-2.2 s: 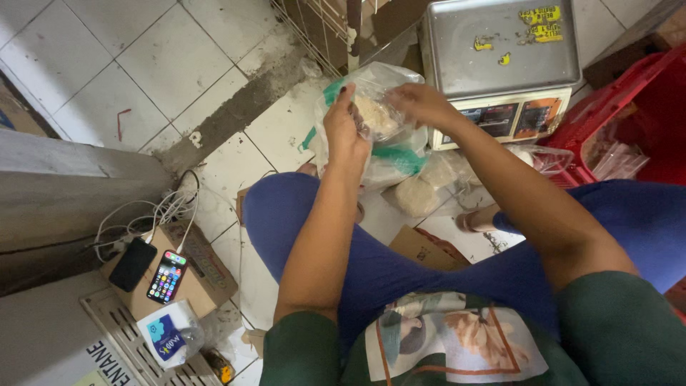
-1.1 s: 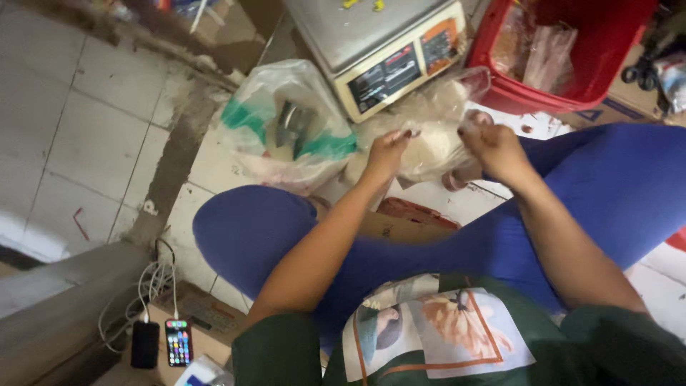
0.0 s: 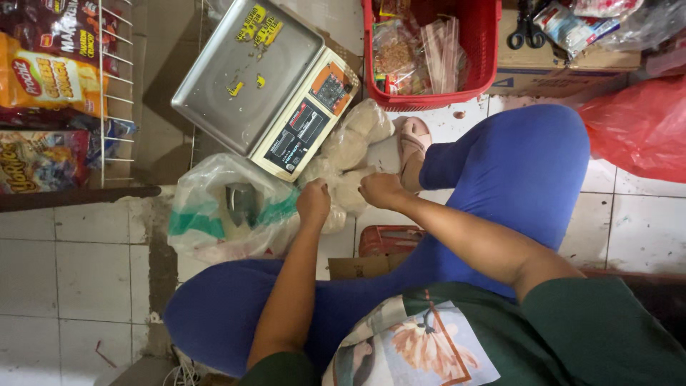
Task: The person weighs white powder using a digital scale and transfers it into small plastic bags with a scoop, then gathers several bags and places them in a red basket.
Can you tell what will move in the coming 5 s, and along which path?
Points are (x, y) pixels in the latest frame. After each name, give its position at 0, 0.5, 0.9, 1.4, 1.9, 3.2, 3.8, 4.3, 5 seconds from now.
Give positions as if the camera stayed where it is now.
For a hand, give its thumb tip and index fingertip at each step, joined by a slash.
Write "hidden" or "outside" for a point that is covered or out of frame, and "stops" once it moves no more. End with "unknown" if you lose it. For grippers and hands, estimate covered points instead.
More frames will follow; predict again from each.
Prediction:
small clear plastic bag: hidden hidden hidden hidden hidden (294, 174) (288, 164) (279, 167) (255, 182)
left hand: (324, 185)/(324, 187) (325, 179)/(324, 177) (340, 177)/(337, 166) (396, 145)/(395, 121) (421, 129)/(420, 80) (283, 178)/(275, 173) (270, 175)/(269, 164) (241, 178)/(248, 169) (186, 183)/(187, 185)
right hand: (362, 189)/(370, 190) (357, 185)/(365, 187) (350, 179)/(345, 168) (461, 68)/(458, 58) (461, 91)/(450, 69) (296, 175)/(285, 162) (301, 151)/(291, 137) (304, 153)/(288, 132) (320, 179)/(317, 167)

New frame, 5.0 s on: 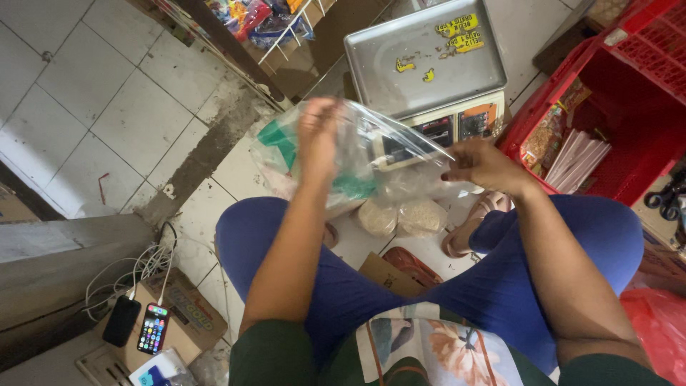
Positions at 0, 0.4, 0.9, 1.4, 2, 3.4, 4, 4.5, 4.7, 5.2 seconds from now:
small clear plastic bag: (391, 145) (392, 115) (399, 116) (424, 116) (418, 154) (424, 157) (430, 169) (433, 161) stops
left hand: (340, 108)/(341, 110) (280, 93)/(280, 97) (289, 92)/(289, 97) (330, 105)/(297, 79) (418, 157)/(416, 144) (421, 155)/(415, 157) (418, 149)/(410, 134) (433, 160)/(426, 152) (430, 159)/(428, 153) (426, 152)/(427, 150)
right hand: (443, 178)/(444, 166) (495, 121)/(495, 120) (512, 114)/(512, 114) (498, 122)/(497, 125) (433, 156)/(429, 149) (434, 159)/(434, 162) (445, 150)/(447, 151) (442, 150)/(439, 145) (441, 150)/(441, 146) (444, 152)/(444, 143)

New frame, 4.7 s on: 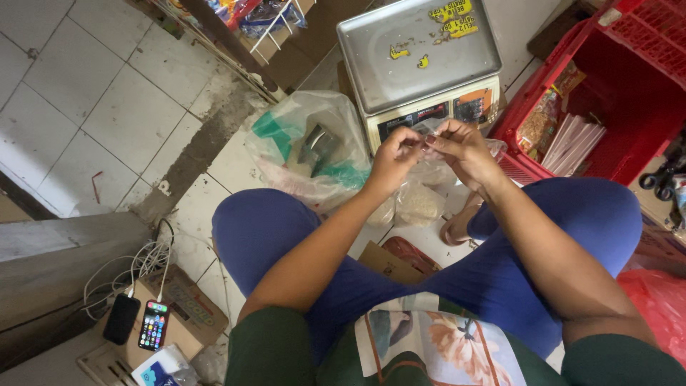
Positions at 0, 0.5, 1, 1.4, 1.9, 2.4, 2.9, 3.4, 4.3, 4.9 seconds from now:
small clear plastic bag: (428, 148) (428, 149) (421, 132) (435, 132) (428, 144) (429, 140) (431, 137) (417, 130) (440, 133) (406, 127)
left hand: (423, 149)/(421, 143) (418, 143)/(419, 140) (388, 127)/(389, 121) (427, 153)/(417, 133) (397, 139)/(404, 134) (412, 137)/(417, 132) (425, 150)/(420, 129) (393, 132)/(394, 113) (416, 144)/(409, 128) (401, 146)/(395, 130)
right hand: (433, 140)/(433, 135) (436, 141)/(436, 132) (445, 134)/(445, 129) (462, 111)/(457, 110) (454, 127)/(449, 123) (439, 135)/(432, 125) (456, 120)/(446, 116) (428, 147)/(438, 128) (465, 125)/(473, 108) (397, 165)/(399, 100)

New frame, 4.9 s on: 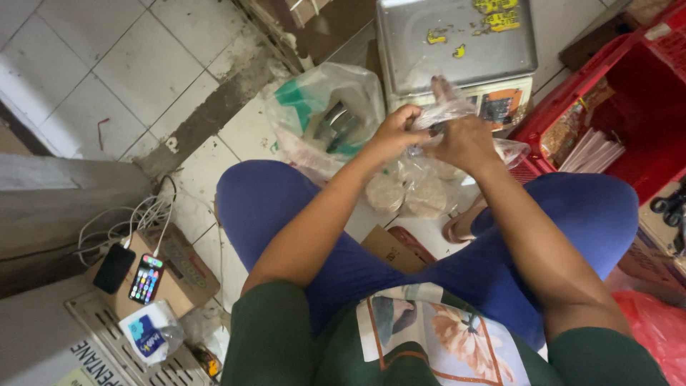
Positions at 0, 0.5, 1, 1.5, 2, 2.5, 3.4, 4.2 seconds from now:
small clear plastic bag: (442, 116) (348, 69) (248, 61) (253, 50) (264, 42) (282, 49) (342, 81) (341, 83)
metal scoop: (337, 124) (323, 128) (311, 131) (321, 135) (326, 137) (331, 139) (356, 94) (336, 62)
left hand: (433, 134)/(430, 117) (350, 108)/(341, 91) (257, 57)/(252, 53) (260, 59)/(244, 42) (277, 53)/(255, 35) (282, 54)/(276, 42) (337, 64)/(339, 66) (332, 67)/(340, 60)
right hand: (425, 153)/(441, 86) (359, 83)/(360, 60) (323, 118)/(320, 115) (316, 138)/(321, 133) (297, 138)/(300, 124) (340, 128)/(343, 134) (381, 85)/(393, 90) (337, 67)/(360, 56)

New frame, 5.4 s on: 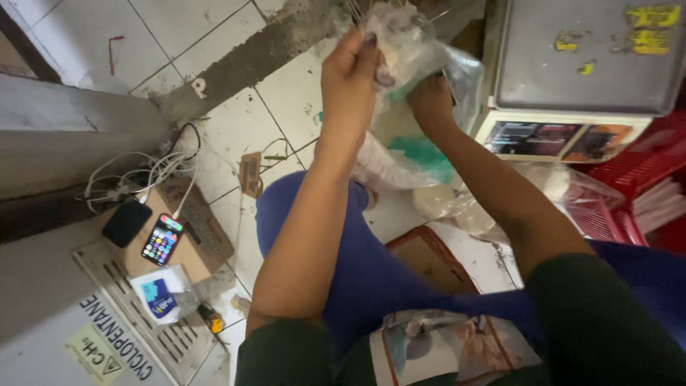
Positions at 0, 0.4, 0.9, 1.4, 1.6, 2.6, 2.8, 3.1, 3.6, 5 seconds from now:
small clear plastic bag: (394, 48) (401, 44) (413, 68) (427, 76) (438, 79) (426, 79) (400, 77) (364, 73) (371, 60) (438, 96)
metal scoop: hidden hidden (393, 132) (460, 121) (507, 111) (490, 69) (462, 100) (398, 119) hidden (469, 111)
left hand: (374, 46)/(385, 32) (378, 34)/(392, 31) (401, 36)/(406, 35) (418, 40)/(423, 35) (434, 50)/(439, 44) (407, 45)/(418, 40) (374, 54)/(383, 43) (333, 42)/(342, 60) (343, 34)/(363, 38) (434, 57)/(441, 62)
right hand: (416, 106)/(419, 96) (391, 121)/(390, 107) (406, 120)/(403, 130) (496, 105)/(492, 114) (558, 96)/(547, 101) (527, 46)/(551, 32) (465, 86)/(498, 76) (406, 114)/(410, 100) (376, 125)/(383, 118) (476, 92)/(499, 88)

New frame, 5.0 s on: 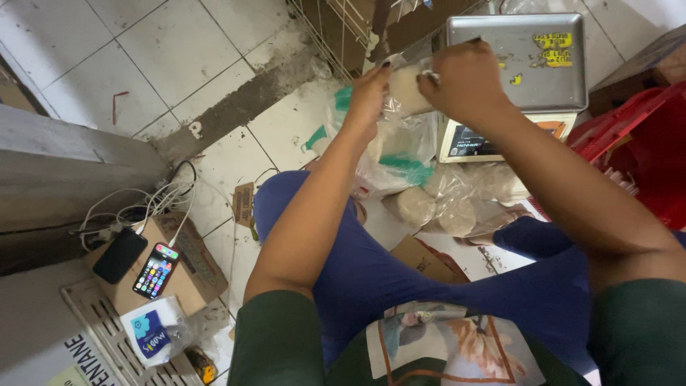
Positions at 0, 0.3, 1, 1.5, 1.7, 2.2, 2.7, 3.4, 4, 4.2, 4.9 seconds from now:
small clear plastic bag: (399, 96) (393, 100) (395, 97) (428, 115) (473, 112) (525, 98) (543, 68) (535, 68) (536, 71) (536, 71) (542, 71)
metal scoop: (414, 86) (400, 63) (416, 140) hidden hidden hidden hidden (449, 143) stops
left hand: (389, 65)/(397, 70) (384, 67)/(393, 72) (387, 59)/(379, 79) (437, 72)/(434, 82) (479, 74)/(477, 79) (531, 39)/(532, 37) (519, 45)/(517, 28) (461, 98)/(458, 96) (422, 117)/(424, 112) (447, 125)/(443, 126) (512, 45)/(513, 48)
right hand: (422, 80)/(439, 76) (412, 75)/(421, 67) (424, 132)/(426, 124) (467, 102)/(464, 108) (527, 110)/(525, 115) (651, 53)/(623, 67) (637, 54)/(620, 68) (586, 78)/(588, 81) (557, 115)/(560, 115) (563, 110)/(566, 113) (589, 109)/(584, 96)

